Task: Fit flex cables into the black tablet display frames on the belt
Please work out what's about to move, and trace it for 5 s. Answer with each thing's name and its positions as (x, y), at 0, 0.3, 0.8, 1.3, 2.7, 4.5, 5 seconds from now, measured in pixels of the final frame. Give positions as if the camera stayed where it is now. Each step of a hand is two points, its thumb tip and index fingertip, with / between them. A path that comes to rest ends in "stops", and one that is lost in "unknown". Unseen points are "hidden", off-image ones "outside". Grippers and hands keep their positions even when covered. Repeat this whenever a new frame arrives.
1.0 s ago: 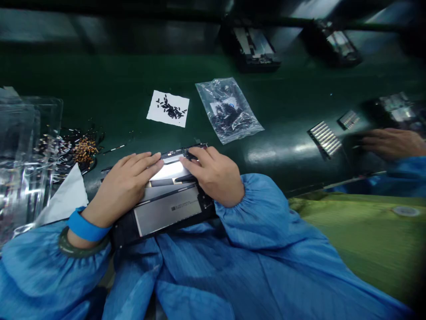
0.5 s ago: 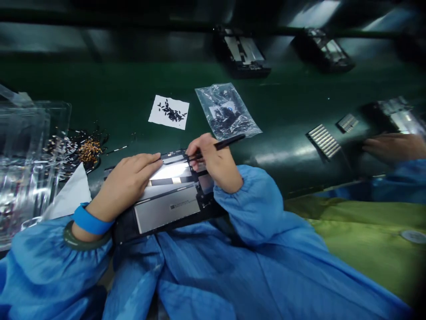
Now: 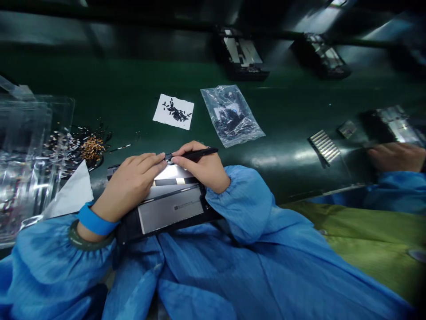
black tablet display frame: (168, 197) (169, 195) (168, 187) (77, 143) (185, 199) outside outside
black tweezers: (195, 154) (233, 130) (268, 117) (225, 164) (249, 167) hidden (265, 115)
black foam sheet: hidden hidden hidden (188, 183) (247, 195) hidden hidden
left hand: (152, 174)/(167, 164) (156, 172)/(165, 165) (154, 150)/(149, 152) (150, 141)/(150, 173) (152, 154)/(148, 138) (107, 161)/(109, 139) unknown
right hand: (170, 159)/(175, 158) (205, 128)/(209, 131) (255, 103)/(244, 117) (212, 177)/(215, 168) (233, 174)/(215, 165) unknown

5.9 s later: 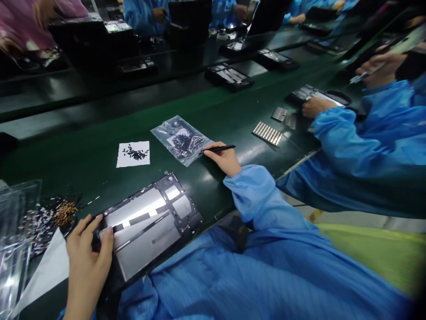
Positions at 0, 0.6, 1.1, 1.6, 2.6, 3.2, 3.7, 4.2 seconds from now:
black tablet display frame: (145, 231) (161, 222) stops
black tweezers: (218, 148) (213, 150) (213, 149) (212, 148) (210, 152) (218, 148) (33, 201) hidden
left hand: (112, 228)/(104, 218) (113, 227)/(106, 218) (159, 204)/(151, 183) (194, 166)/(191, 155) unknown
right hand: (204, 152)/(206, 149) (200, 151)/(198, 146) (198, 150)/(197, 147) (199, 150)/(199, 148) (198, 154)/(199, 154) (207, 149)/(208, 150) outside/(19, 223) unknown

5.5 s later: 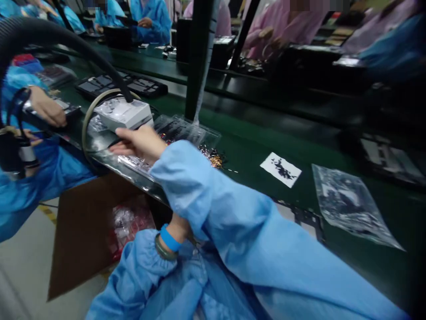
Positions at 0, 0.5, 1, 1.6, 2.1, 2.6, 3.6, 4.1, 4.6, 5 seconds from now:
black tablet display frame: (293, 222) (293, 222) (293, 222) (293, 222) (293, 222) (293, 222) (293, 222) (293, 222) (293, 222) (269, 220)
black tweezers: hidden (324, 162) (316, 197) (331, 203) (274, 213) (292, 193) (368, 191) (346, 200) (299, 206) (295, 209)
thin flex cable: hidden hidden (189, 148) (251, 180) (253, 194) (265, 202) (315, 212) (315, 211) (279, 197) (279, 196)
left hand: (204, 197)/(200, 189) (172, 154)/(175, 155) (195, 154)/(194, 155) (252, 193)/(253, 198) (249, 201)/(248, 206) (274, 211)/(270, 219) unknown
right hand: (113, 127)/(116, 137) (297, 154)/(300, 161) (293, 189)/(291, 192) (314, 195)/(298, 188) (276, 202)/(265, 204) (270, 186)/(259, 188) (325, 183)/(310, 188) (316, 193)/(313, 194) (301, 206)/(289, 200) (300, 204)/(288, 200)

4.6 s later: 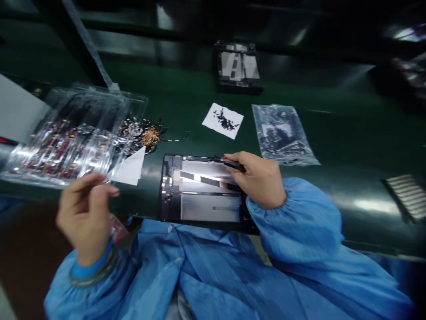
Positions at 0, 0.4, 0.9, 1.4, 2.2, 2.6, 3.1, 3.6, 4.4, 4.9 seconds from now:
black tablet display frame: (208, 193) (206, 190) (208, 190) (207, 191) (210, 191) (213, 190) (217, 186) (155, 140) (163, 137) (239, 181)
black tweezers: (232, 164) (229, 168) hidden hidden hidden hidden (287, 186) (290, 189) (291, 194) (325, 183)
black foam sheet: hidden hidden hidden hidden hidden hidden (271, 222) (228, 188) (237, 189) hidden
right hand: (233, 163)/(223, 161) (232, 162)/(223, 160) (223, 167)/(216, 168) (224, 165)/(218, 169) (235, 171)/(225, 167) (247, 172)/(235, 169) (266, 180)/(264, 184) (266, 192)/(253, 178) (274, 195)/(247, 174) (284, 176)/(275, 156)

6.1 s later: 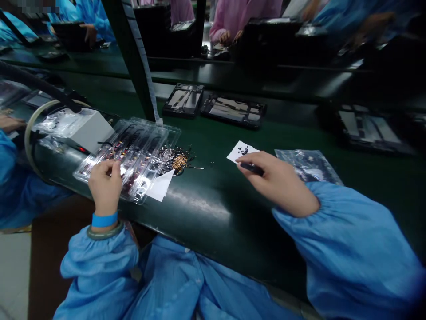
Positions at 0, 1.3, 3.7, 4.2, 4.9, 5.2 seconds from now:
black tablet display frame: (369, 129) (369, 129) hidden (278, 96) (228, 233) (227, 226)
black tweezers: (252, 167) (223, 219) hidden hidden hidden (414, 241)
thin flex cable: hidden (202, 186) hidden (157, 191) (195, 175) (194, 170)
left hand: (118, 163)/(121, 167) (196, 192)/(196, 191) unknown
right hand: (239, 168)/(232, 166) (214, 189)/(210, 185) unknown

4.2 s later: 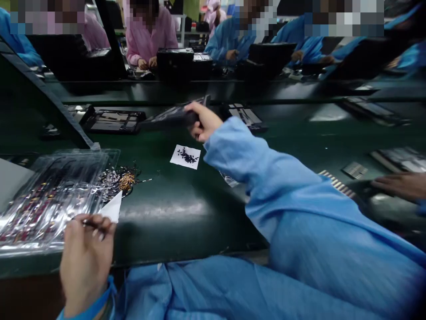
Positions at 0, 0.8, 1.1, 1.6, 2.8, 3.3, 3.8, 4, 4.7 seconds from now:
black tablet display frame: (176, 115) (180, 232) (178, 226) stops
black tweezers: hidden hidden (275, 182) (268, 181) outside outside outside (113, 157) (193, 183)
thin flex cable: (92, 226) (139, 192) (133, 189) (129, 191) hidden (133, 213) (125, 213) (122, 213) (124, 209)
left hand: (81, 212)/(87, 218) (143, 202)/(141, 201) (138, 197)/(139, 195) (135, 197)/(134, 196) (126, 220)/(137, 216) (130, 219)/(139, 213) unknown
right hand: (181, 108)/(180, 117) (306, 174)/(272, 190) (258, 177)/(262, 176) (250, 177)/(255, 177) outside outside outside (90, 171)/(111, 166) (176, 188)/(182, 188)

